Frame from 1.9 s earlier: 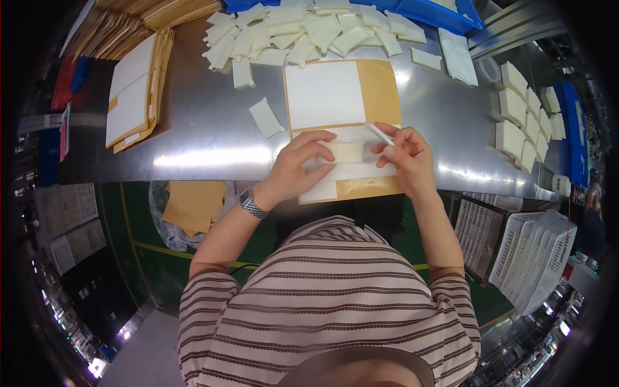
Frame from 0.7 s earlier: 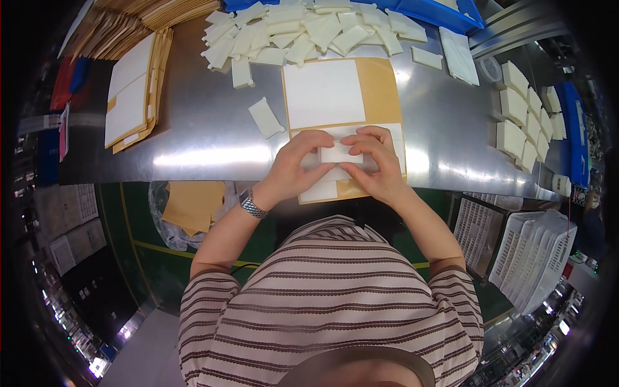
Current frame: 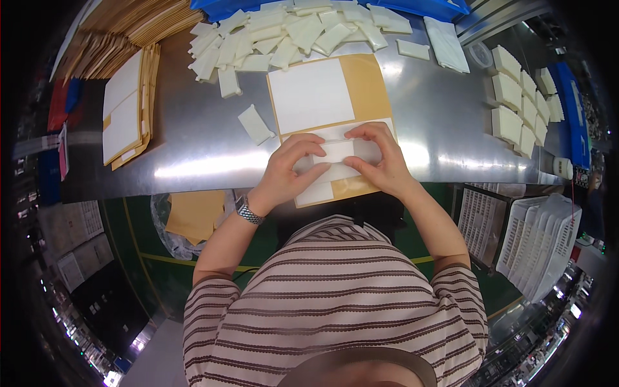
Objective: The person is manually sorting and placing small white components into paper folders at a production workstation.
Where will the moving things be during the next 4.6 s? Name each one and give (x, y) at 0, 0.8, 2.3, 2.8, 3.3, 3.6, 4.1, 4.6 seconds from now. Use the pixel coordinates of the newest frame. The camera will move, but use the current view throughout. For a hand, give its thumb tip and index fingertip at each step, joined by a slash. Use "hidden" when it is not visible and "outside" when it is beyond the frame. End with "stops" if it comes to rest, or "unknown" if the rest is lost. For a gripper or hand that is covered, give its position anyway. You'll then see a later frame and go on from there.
white adhesive pad: hidden (337, 109) (366, 112) (363, 112) (367, 109) (366, 117) (356, 146) (333, 159)
flat white plastic component: (255, 125) (255, 125) (225, 114) (313, 151) (335, 151) (335, 149) (331, 157) (333, 160)
left hand: (323, 168)/(319, 156) (323, 161)/(336, 147) (230, 136)/(230, 128) (291, 149)/(287, 138) (328, 167)/(326, 155) (325, 168)/(332, 157) (325, 169)/(326, 148) unknown
right hand: (348, 162)/(353, 132) (357, 111)/(338, 107) (381, 119)/(383, 123) (376, 119)/(379, 122) (375, 123)/(380, 123) (374, 132)/(381, 128) (360, 160)/(366, 142) (344, 171)/(346, 156)

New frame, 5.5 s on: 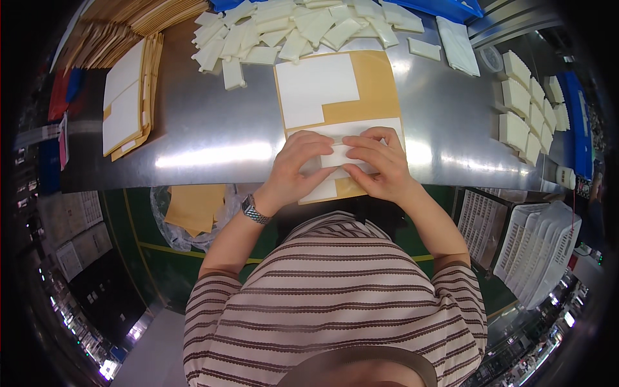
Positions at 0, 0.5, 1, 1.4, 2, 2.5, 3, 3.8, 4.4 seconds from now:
white adhesive pad: hidden hidden hidden hidden (356, 72) (382, 104) (403, 112) (384, 119) (343, 160)
flat white plastic component: hidden hidden hidden hidden hidden (294, 43) (291, 114) (344, 154) (341, 161)
left hand: (331, 168)/(329, 148) (329, 167)/(328, 153) (335, 166)/(342, 150) (333, 162)/(345, 149) (329, 165)/(345, 152) (297, 51)/(285, 36) (283, 129)/(287, 109) (335, 170)/(343, 154) (336, 170)/(326, 136)
right hand: (348, 166)/(351, 154) (359, 165)/(369, 129) (358, 158)/(363, 137) (359, 142)/(357, 133) (358, 67)/(355, 56) (387, 108)/(385, 93) (397, 118)/(402, 106) (384, 137)/(388, 123) (351, 173)/(356, 158)

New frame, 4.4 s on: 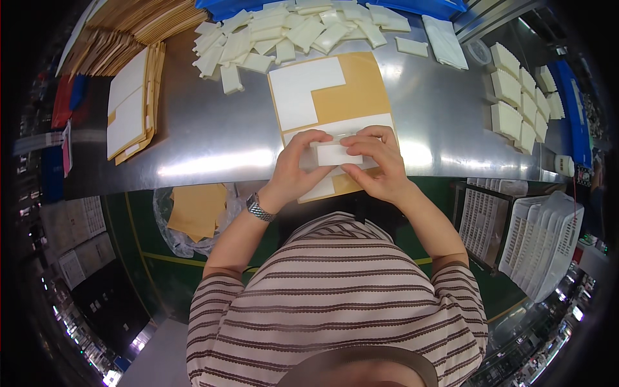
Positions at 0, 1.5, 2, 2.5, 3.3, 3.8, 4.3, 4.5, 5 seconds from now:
white adhesive pad: (338, 154) (338, 148) (334, 145) (338, 136) (338, 136) (338, 136) (338, 136) (338, 136) hidden
white adhesive pad: hidden hidden hidden hidden (401, 101) (401, 121) (390, 130) (388, 128) (381, 123)
flat white plastic component: (336, 155) (338, 148) (334, 145) (338, 136) (338, 136) (338, 136) (338, 136) (338, 136) hidden
flat white plastic component: hidden hidden hidden hidden hidden (221, 50) (292, 115) (294, 126) (344, 135)
left hand: (332, 167)/(321, 133) (329, 164)/(339, 152) (320, 158)/(338, 149) (321, 153)/(337, 143) (236, 58)/(230, 41) (209, 50)/(211, 44) (284, 113)/(283, 98) (301, 141)/(289, 121) (339, 153)/(342, 146)
right hand: (346, 167)/(350, 151) (351, 162)/(354, 135) (356, 141)/(352, 132) (335, 58)/(333, 43) (412, 88)/(400, 84) (395, 121)/(407, 96) (381, 131)/(394, 121) (375, 137)/(392, 128) (371, 135)/(383, 126)

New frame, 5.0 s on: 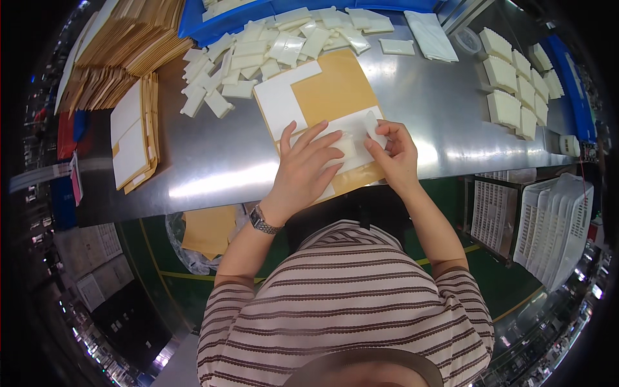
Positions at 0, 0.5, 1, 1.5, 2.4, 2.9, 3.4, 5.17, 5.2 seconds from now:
white adhesive pad: (374, 130) (379, 124) (335, 155) (328, 155) (326, 152) (328, 151) (333, 149) stops
flat white plastic component: (338, 148) (332, 149) (317, 155) (326, 156) (326, 152) (328, 151) (333, 149) stops
left hand: (335, 166)/(336, 159) (328, 166)/(328, 161) (326, 167)/(309, 138) (326, 167)/(313, 138) (329, 165)/(315, 140) (328, 164)/(318, 151) (323, 166)/(314, 153) (331, 160)/(325, 147) (331, 160)/(325, 148)
right hand: (366, 143)/(377, 132) (376, 137)/(380, 125) (345, 168)/(344, 155) (339, 167)/(339, 157) (338, 163)/(340, 155) (338, 166)/(336, 148) (353, 159)/(355, 125) (326, 155)/(323, 133) (327, 155)/(324, 133)

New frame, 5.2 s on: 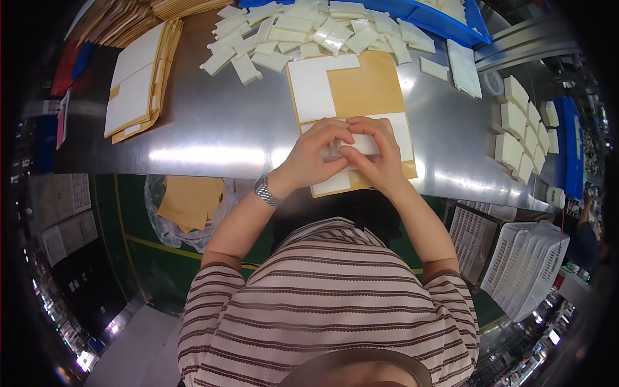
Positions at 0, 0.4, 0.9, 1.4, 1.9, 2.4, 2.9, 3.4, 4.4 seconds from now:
white adhesive pad: hidden hidden (388, 40) (415, 140) (419, 138) (423, 135) (412, 128) (371, 154) (365, 152)
flat white plastic component: hidden hidden hidden hidden (246, 78) (347, 150) (370, 150) (352, 152) (368, 152)
left hand: (349, 157)/(348, 144) (344, 161)/(358, 153) (342, 159)/(357, 152) (270, 42)/(265, 22) (225, 57)/(233, 48) (334, 166)/(342, 147) (353, 166)/(364, 154) (348, 165)/(342, 129) (344, 165)/(343, 150)
right hand: (347, 151)/(351, 129) (368, 112)/(361, 107) (394, 34)/(391, 30) (415, 136)/(415, 125) (411, 136)/(423, 114) (402, 141)/(418, 137) (400, 140)/(409, 139) (368, 168)/(372, 156) (362, 165)/(368, 141)

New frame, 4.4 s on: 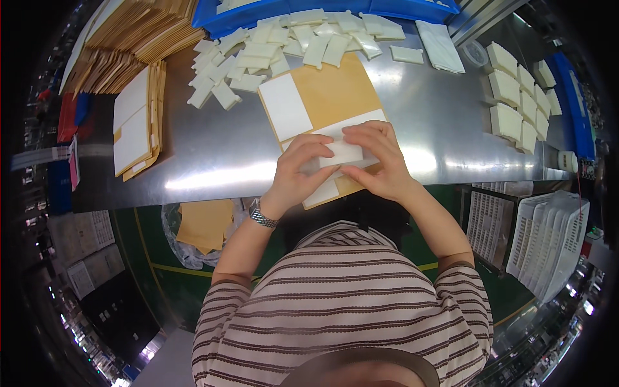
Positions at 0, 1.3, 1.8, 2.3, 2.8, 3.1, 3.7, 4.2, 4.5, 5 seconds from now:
white adhesive pad: hidden (294, 124) (357, 69) (399, 115) (378, 118) (382, 117) (339, 157) (336, 154) stops
flat white plastic component: hidden hidden hidden hidden (324, 147) (339, 155) (332, 157) (335, 155) stops
left hand: (332, 169)/(327, 155) (332, 170)/(344, 150) (331, 167)/(328, 134) (249, 58)/(256, 53) (310, 159)/(313, 149) (329, 171)/(336, 164) (332, 169)/(325, 137) (332, 168)/(326, 139) (329, 167)/(327, 154) (329, 168)/(325, 155)
right hand: (348, 166)/(346, 141) (311, 127)/(299, 127) (379, 74)/(368, 67) (407, 121)/(402, 126) (384, 132)/(386, 137) (385, 133)/(387, 134) (349, 171)/(352, 151) (345, 167)/(348, 148) (344, 167)/(346, 143) (351, 161)/(352, 134)

